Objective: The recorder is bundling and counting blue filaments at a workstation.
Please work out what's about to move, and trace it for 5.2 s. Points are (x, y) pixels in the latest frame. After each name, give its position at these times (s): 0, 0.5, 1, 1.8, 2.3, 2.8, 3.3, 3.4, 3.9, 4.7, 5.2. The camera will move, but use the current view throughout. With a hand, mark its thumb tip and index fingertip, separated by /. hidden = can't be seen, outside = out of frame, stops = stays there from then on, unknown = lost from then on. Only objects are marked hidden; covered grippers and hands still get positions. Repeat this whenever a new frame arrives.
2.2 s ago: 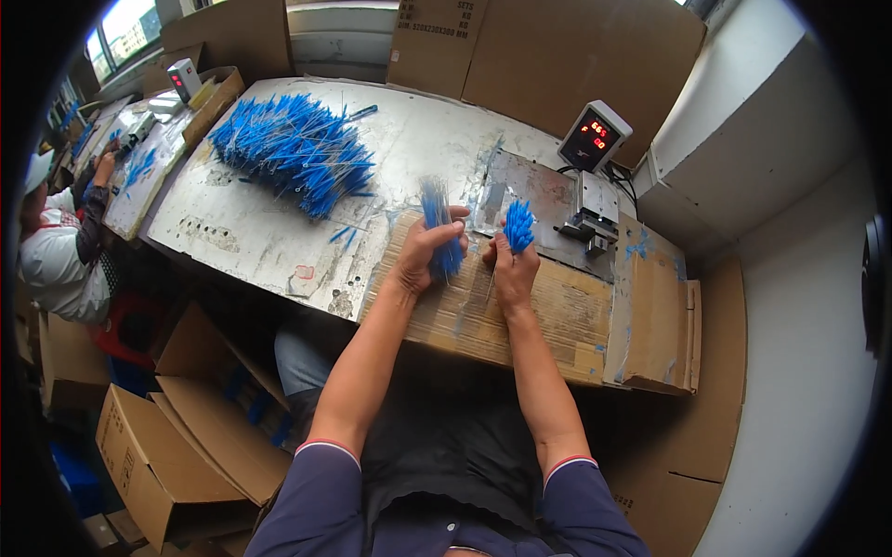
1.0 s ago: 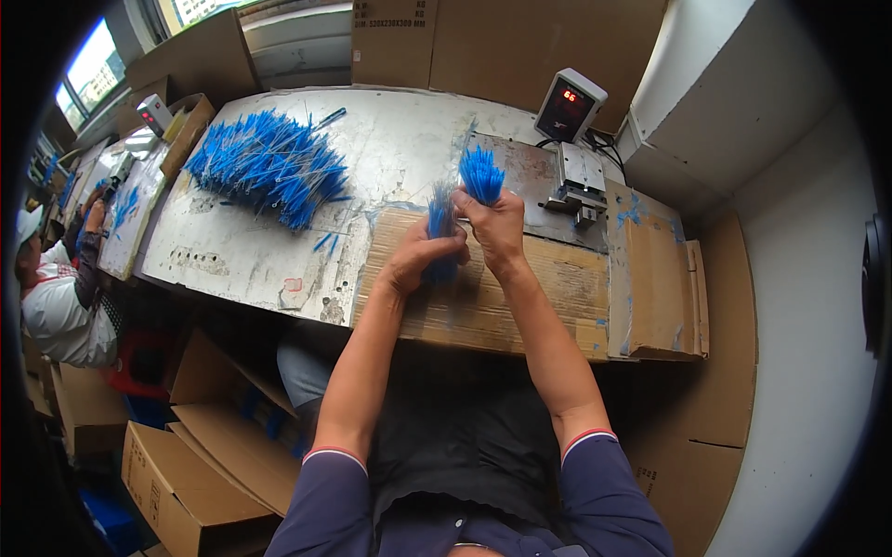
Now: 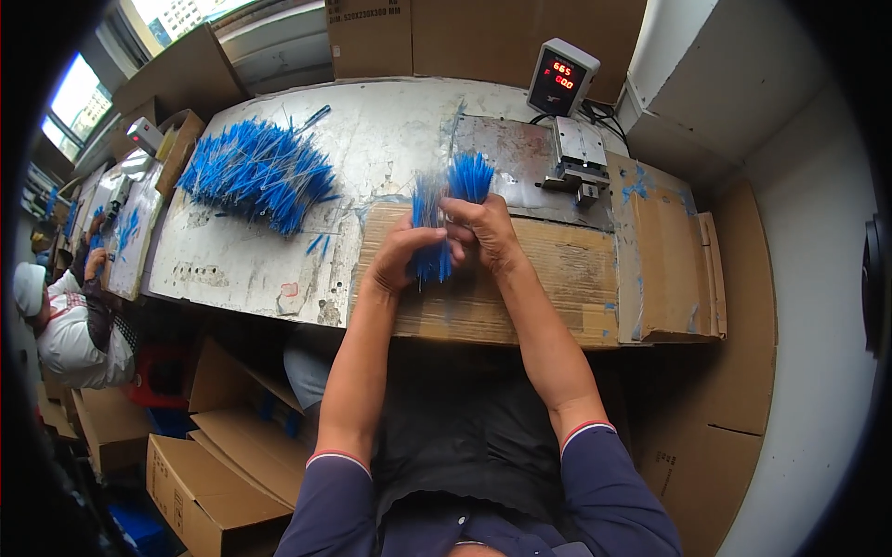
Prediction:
loose bunch of blue and clear filaments: (429, 231) (427, 230) (431, 230) (432, 231) (434, 227) (429, 226) (429, 225) (430, 225) (427, 222) (391, 226) (431, 216)
dense bundle of blue-tipped filaments: (468, 189) (482, 189) (482, 188) (478, 193) (476, 197) (479, 194) (471, 198) (472, 198) (480, 195) (514, 193) (512, 185)
left hand: (441, 232)/(456, 205) (437, 225)/(451, 206) (448, 223)/(449, 212) (444, 224)/(450, 206) (450, 230)/(453, 211) (443, 226)/(444, 210) (445, 226)/(447, 212) (446, 228)/(448, 214) (442, 220)/(444, 210) (390, 201)/(397, 207) (461, 227)/(459, 213)
right hand: (447, 199)/(442, 202) (452, 204)/(449, 203) (455, 202)/(455, 204) (452, 207)/(453, 204) (455, 212)/(450, 206) (456, 206)/(454, 199) (445, 209)/(446, 202) (447, 208)/(447, 201) (454, 200)/(453, 195) (500, 178)/(503, 186) (481, 183)/(491, 191)

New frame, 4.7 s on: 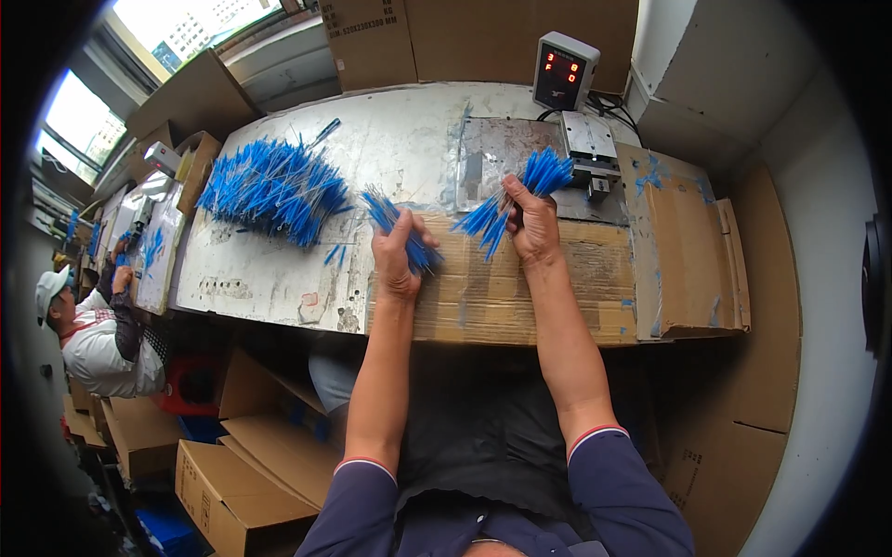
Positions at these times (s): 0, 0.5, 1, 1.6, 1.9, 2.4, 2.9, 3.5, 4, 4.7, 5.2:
loose bunch of blue and clear filaments: (401, 234) (441, 222) (447, 213) (451, 209) (444, 212) (399, 218) (413, 167) (525, 138) (488, 126) (471, 217) (462, 227)
dense bundle of blue-tipped filaments: (521, 194) (519, 186) (520, 185) (501, 230) (491, 235) (553, 207) (500, 207) (497, 218) (495, 213) (516, 209) (548, 205)
left hand: (399, 210)/(407, 215) (470, 231)/(469, 217) (474, 229)/(467, 225) (473, 230)/(469, 225) (469, 235)/(469, 231) (425, 211)/(420, 211) (447, 173)/(440, 171) (529, 156)/(524, 144) (518, 151)/(511, 139) (498, 232)/(497, 219) (483, 226)/(483, 201)
right hand: (506, 179)/(510, 187) (487, 186)/(498, 193) (488, 189)/(496, 196) (506, 215)/(489, 194) (504, 222)/(483, 212) (512, 213)/(520, 201) (491, 223)/(486, 216) (477, 224)/(476, 221) (482, 223)/(484, 225) (493, 214)/(495, 211) (529, 198)/(524, 200)

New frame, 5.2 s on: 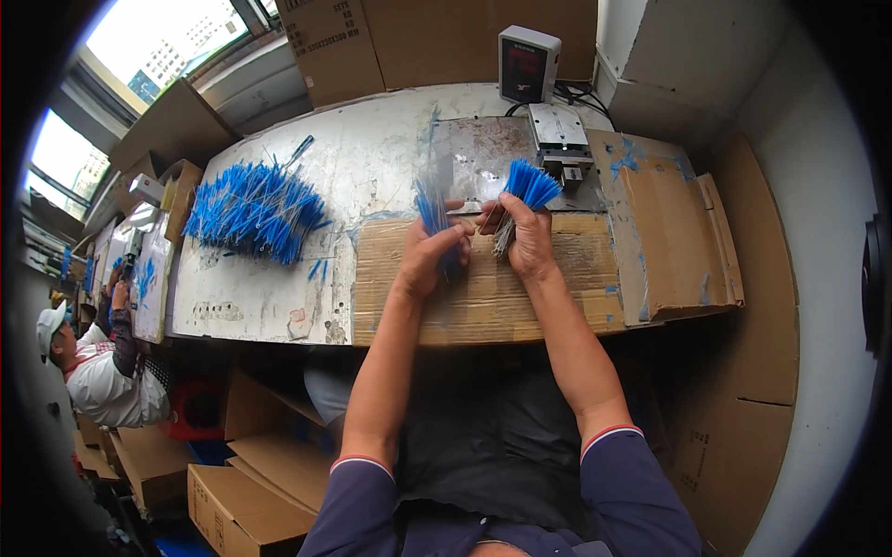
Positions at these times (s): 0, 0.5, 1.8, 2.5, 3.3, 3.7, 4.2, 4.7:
loose bunch of blue and clear filaments: (439, 230) (443, 226) (457, 230) (439, 229) (460, 229) (457, 228) (460, 233) (463, 235)
dense bundle of blue-tipped filaments: (523, 199) (495, 207) (521, 203) (564, 196) (507, 201) (512, 199) (503, 199) (513, 201)
left hand: (459, 227)/(458, 202) (460, 241)/(468, 205) (477, 250)/(485, 223) (465, 242)/(470, 213) (479, 245)/(482, 217) (471, 233)/(476, 214) (471, 235)/(479, 227) (465, 230)/(475, 219)
right hand: (503, 194)/(498, 197) (471, 216)/(468, 207) (491, 200)/(495, 197) (543, 184)/(540, 185) (479, 206)/(481, 208) (484, 203)/(490, 212) (473, 208)/(481, 211) (483, 206)/(489, 208)

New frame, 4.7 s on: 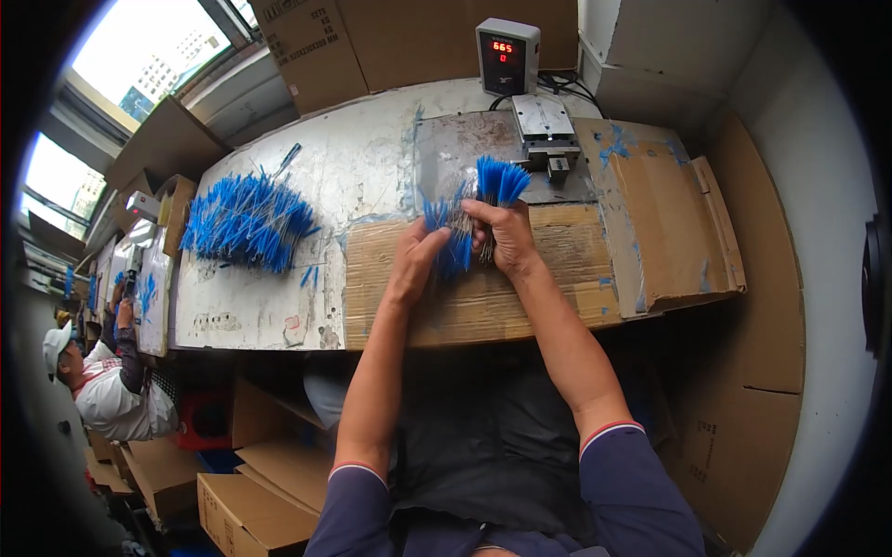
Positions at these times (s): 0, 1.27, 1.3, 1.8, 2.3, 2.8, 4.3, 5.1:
loose bunch of blue and clear filaments: (447, 234) (441, 234) (439, 235) (440, 234) (435, 226) (440, 228) (390, 231) (463, 234)
left hand: (449, 229)/(459, 217) (447, 224)/(450, 214) (448, 225)/(451, 214) (449, 227)/(455, 211) (444, 220)/(450, 208) (452, 222)/(456, 213) (399, 216)/(401, 212) (487, 233)/(465, 225)
right hand: (465, 204)/(472, 205) (458, 205)/(463, 205) (456, 208)/(461, 206) (452, 213)/(456, 196) (464, 208)/(471, 195) (454, 216)/(454, 199) (482, 200)/(486, 188) (479, 199)/(487, 188)

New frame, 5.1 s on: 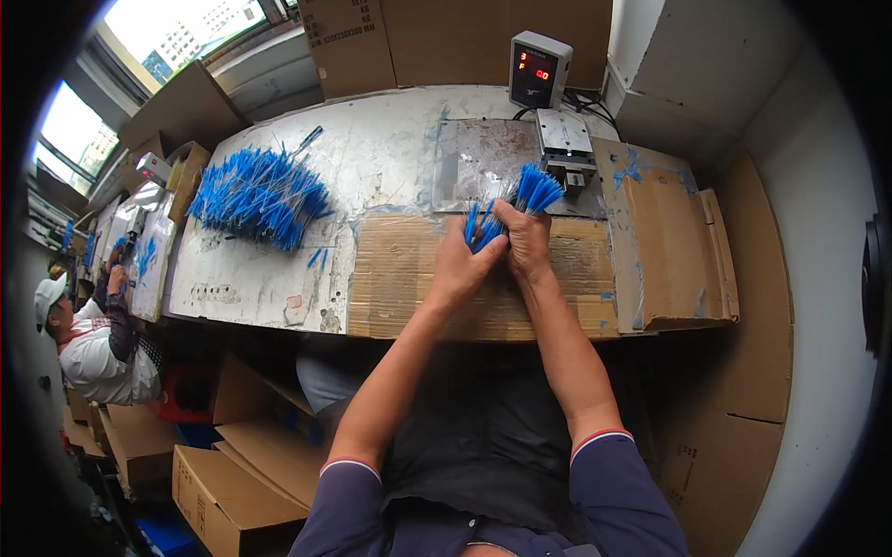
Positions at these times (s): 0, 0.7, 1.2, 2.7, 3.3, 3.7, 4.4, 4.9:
loose bunch of blue and clear filaments: (475, 234) (452, 235) (424, 236) (424, 234) (428, 239) (433, 239) (436, 237) (442, 236)
dense bundle of blue-tipped filaments: (527, 202) (524, 203) (458, 255) (494, 194) (471, 188) (480, 187) (473, 195) (472, 195)
left hand: (499, 236)/(478, 226) (476, 235)/(468, 233) (443, 239)/(445, 246) (430, 218)/(440, 213) (440, 225)/(453, 230) (444, 227)/(455, 221) (452, 229)/(457, 236) (457, 230)/(464, 234)
right hand: (494, 203)/(503, 193) (501, 192)/(501, 202) (457, 241)/(454, 219) (462, 204)/(467, 201) (446, 201)/(449, 203) (453, 200)/(456, 196) (443, 210)/(449, 206) (448, 211)/(453, 207)

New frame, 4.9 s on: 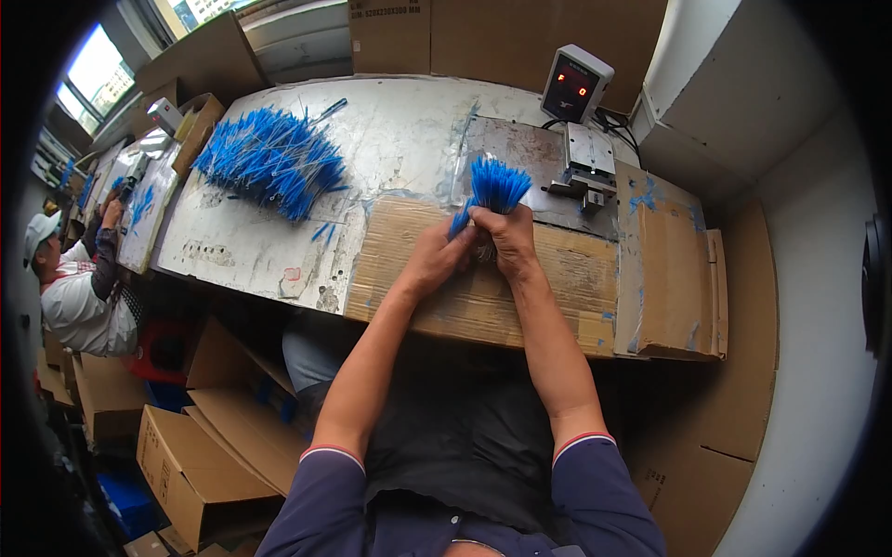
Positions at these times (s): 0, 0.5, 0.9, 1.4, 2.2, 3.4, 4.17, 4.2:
loose bunch of blue and clear filaments: (457, 231) (448, 233) (443, 230) (428, 232) (441, 228) (437, 228) stops
dense bundle of blue-tipped filaments: (496, 196) (499, 197) (498, 196) (541, 192) (482, 204) (532, 196) (508, 197) (509, 197)
left hand: (474, 227)/(479, 233) (462, 219)/(469, 208) (460, 219)/(466, 210) (439, 204)/(447, 200) (464, 221)/(460, 219) (450, 213)/(460, 212) (444, 210)/(457, 200) (444, 210)/(457, 201)
right hand: (470, 207)/(474, 205) (472, 204)/(473, 203) (473, 202)/(472, 202) (513, 190)/(515, 191) (461, 217)/(464, 210) (500, 196)/(501, 194) (475, 201)/(478, 198) (476, 200)/(479, 198)

